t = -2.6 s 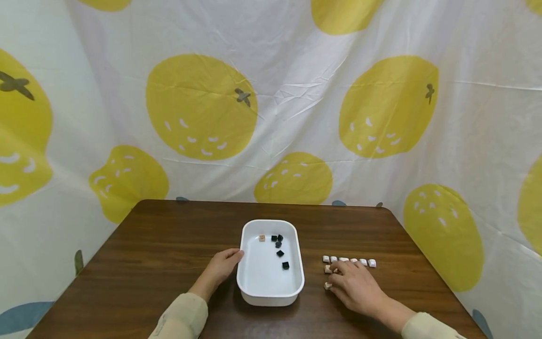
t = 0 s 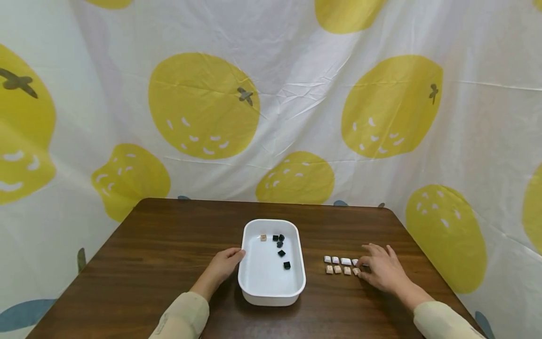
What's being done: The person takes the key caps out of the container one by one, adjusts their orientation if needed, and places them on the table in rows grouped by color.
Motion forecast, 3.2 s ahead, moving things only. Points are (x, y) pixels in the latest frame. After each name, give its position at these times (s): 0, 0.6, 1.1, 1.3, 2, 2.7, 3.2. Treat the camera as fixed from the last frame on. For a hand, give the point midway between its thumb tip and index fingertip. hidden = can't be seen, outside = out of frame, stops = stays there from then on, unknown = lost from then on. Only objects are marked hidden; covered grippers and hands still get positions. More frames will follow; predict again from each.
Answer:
beige key cap: (263, 237) (263, 237) (263, 237) (263, 237) (264, 240) (262, 240) (305, 235)
right hand: (355, 265) (333, 242) (278, 232) (272, 233) (267, 237) (266, 237) (300, 232)

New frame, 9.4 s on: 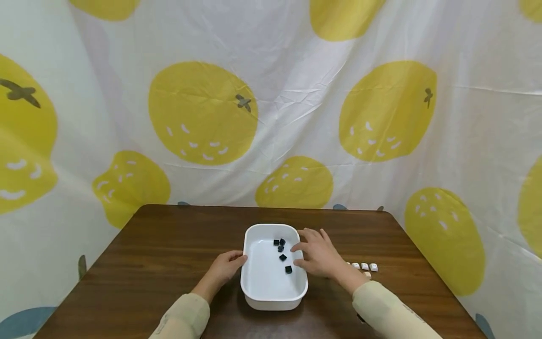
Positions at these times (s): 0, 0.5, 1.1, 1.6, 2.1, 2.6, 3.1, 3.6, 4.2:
black key cap: (288, 269) (288, 269) (285, 270) (298, 234) (317, 279) (316, 292) (319, 287) (324, 290) (331, 293)
right hand: (296, 251) (288, 261) (288, 262) (297, 230) (315, 271) (316, 282) (320, 281) (329, 282) (331, 285)

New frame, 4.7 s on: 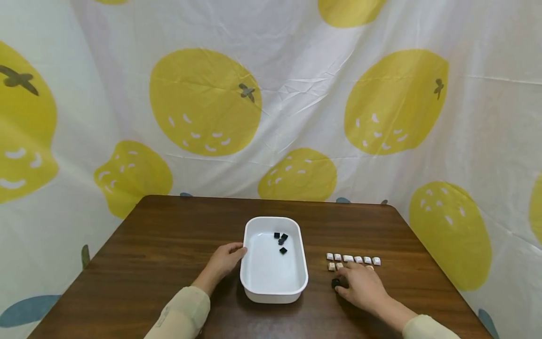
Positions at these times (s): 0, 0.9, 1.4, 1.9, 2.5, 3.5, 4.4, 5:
black key cap: (283, 250) (283, 250) (283, 250) (283, 250) (281, 251) (302, 217) (342, 293) (352, 287)

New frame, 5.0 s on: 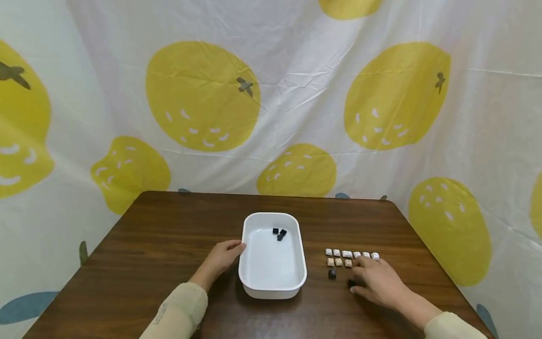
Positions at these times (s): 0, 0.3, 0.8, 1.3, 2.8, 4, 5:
right hand: (349, 278) (347, 274) (349, 269) (345, 272) (290, 232) (280, 241) (283, 239)

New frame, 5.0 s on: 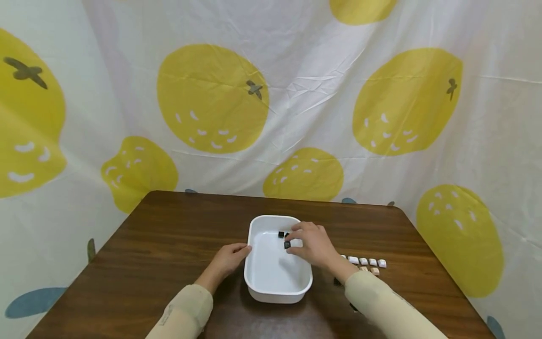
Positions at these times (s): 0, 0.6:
black key cap: (287, 245) (346, 257)
right hand: (289, 243) (340, 250)

